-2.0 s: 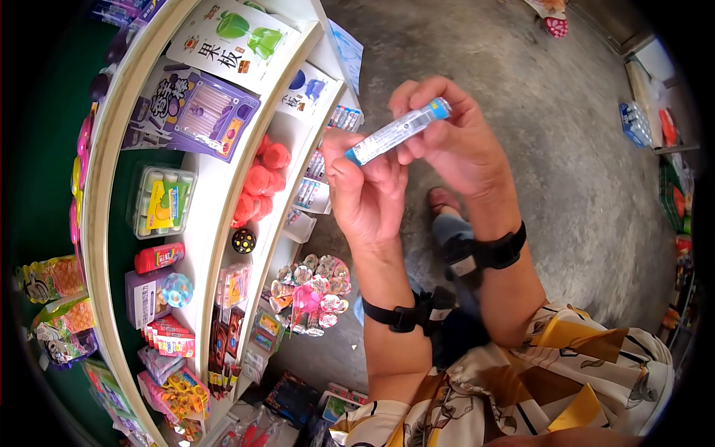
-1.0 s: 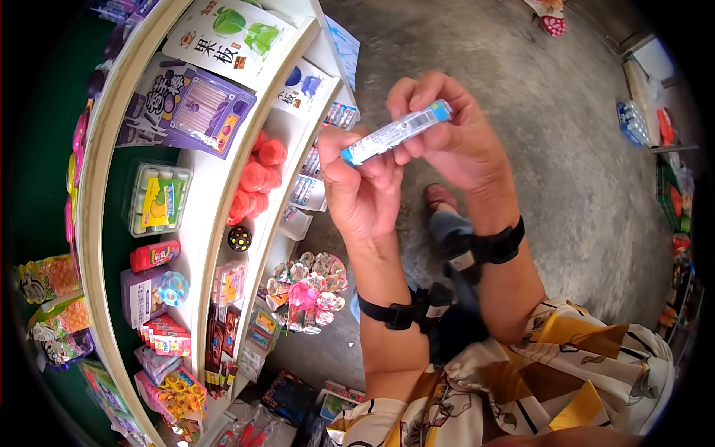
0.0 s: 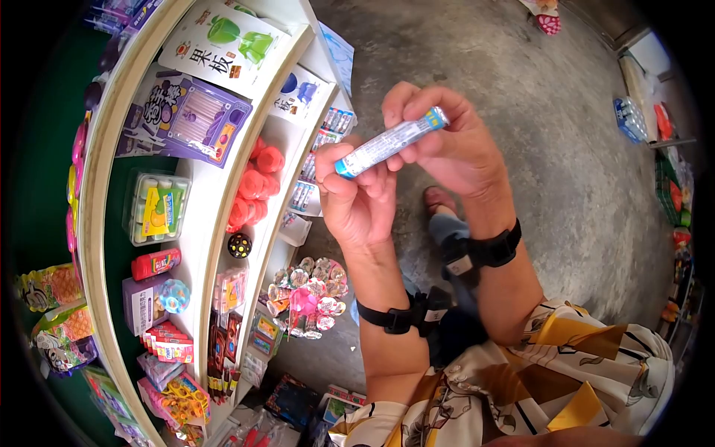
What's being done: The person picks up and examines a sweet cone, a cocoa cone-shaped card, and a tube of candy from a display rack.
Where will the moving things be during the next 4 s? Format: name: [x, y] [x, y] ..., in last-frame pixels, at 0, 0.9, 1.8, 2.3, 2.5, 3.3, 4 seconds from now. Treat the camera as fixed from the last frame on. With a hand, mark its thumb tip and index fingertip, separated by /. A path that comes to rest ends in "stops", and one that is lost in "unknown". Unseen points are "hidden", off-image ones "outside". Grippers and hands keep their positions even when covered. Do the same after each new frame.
white candy tube with blue ends: [391, 143] [388, 142] [388, 138] [394, 132] [398, 128] [401, 121] [394, 133]
left hand: [318, 191]/[341, 147] [317, 183]/[335, 136] [315, 180]/[337, 138] [320, 176]/[348, 136] [317, 166]/[347, 134] [333, 165]/[356, 136] [322, 176]/[350, 148]
right hand: [435, 146]/[404, 114] [434, 145]/[402, 118] [429, 140]/[397, 112] [430, 130]/[400, 105] [434, 122]/[403, 101] [441, 103]/[408, 96] [441, 127]/[403, 110]

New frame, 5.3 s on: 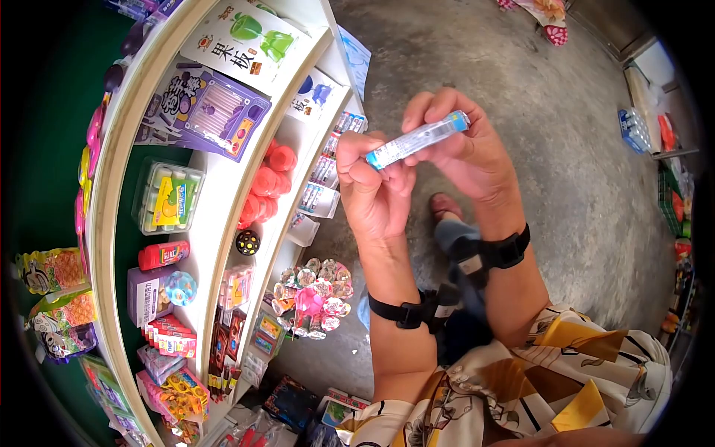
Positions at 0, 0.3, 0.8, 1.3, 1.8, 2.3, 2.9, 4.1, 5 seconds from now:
white candy tube with blue ends: [417, 140] [418, 140] [417, 136] [412, 128] [415, 122] [412, 128] [415, 139] [412, 144] [415, 149]
left hand: [343, 178]/[371, 147] [342, 177]/[372, 148] [340, 161]/[374, 146] [331, 154]/[372, 145] [351, 149]/[374, 132] [340, 150]/[368, 146] [341, 172]/[375, 157] [329, 173]/[373, 156] [334, 185]/[375, 162]
right hand: [454, 144]/[430, 118] [460, 144]/[431, 119] [450, 140]/[426, 115] [439, 133]/[420, 111] [438, 125]/[420, 103] [434, 135]/[414, 109] [435, 148]/[425, 122] [428, 154]/[424, 125] [433, 162]/[431, 134]

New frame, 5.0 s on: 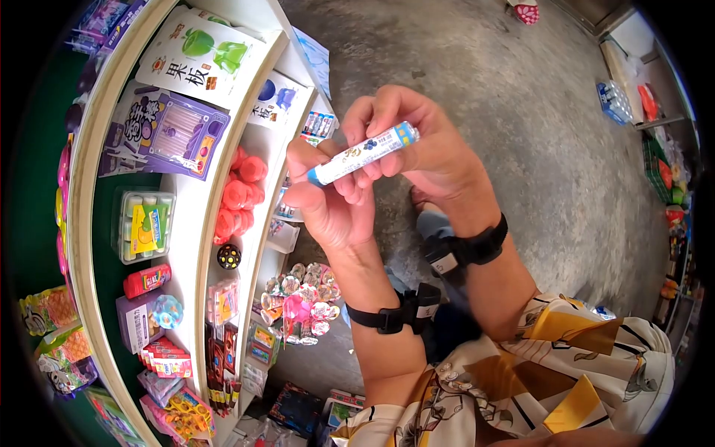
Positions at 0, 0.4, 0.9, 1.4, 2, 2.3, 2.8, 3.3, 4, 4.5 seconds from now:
white candy tube with blue ends: [363, 153] [361, 152] [340, 129] hidden hidden hidden hidden hidden hidden hidden
left hand: [278, 205]/[325, 172] [276, 202]/[325, 173] [304, 140]/[311, 148] [294, 239]/[297, 241] [344, 279]/[342, 275] [404, 378]/[380, 353] [455, 403]/[403, 388] [452, 400]/[402, 390] [443, 390]/[402, 378] [440, 391]/[400, 380]
right hand: [384, 166]/[379, 134] [382, 162]/[376, 133] [387, 92]/[381, 70] [408, 87]/[403, 80] [404, 90]/[400, 82] [411, 106]/[405, 97] [534, 268]/[526, 236] [511, 360]/[520, 335] [512, 340]/[517, 313] [509, 337]/[511, 313]

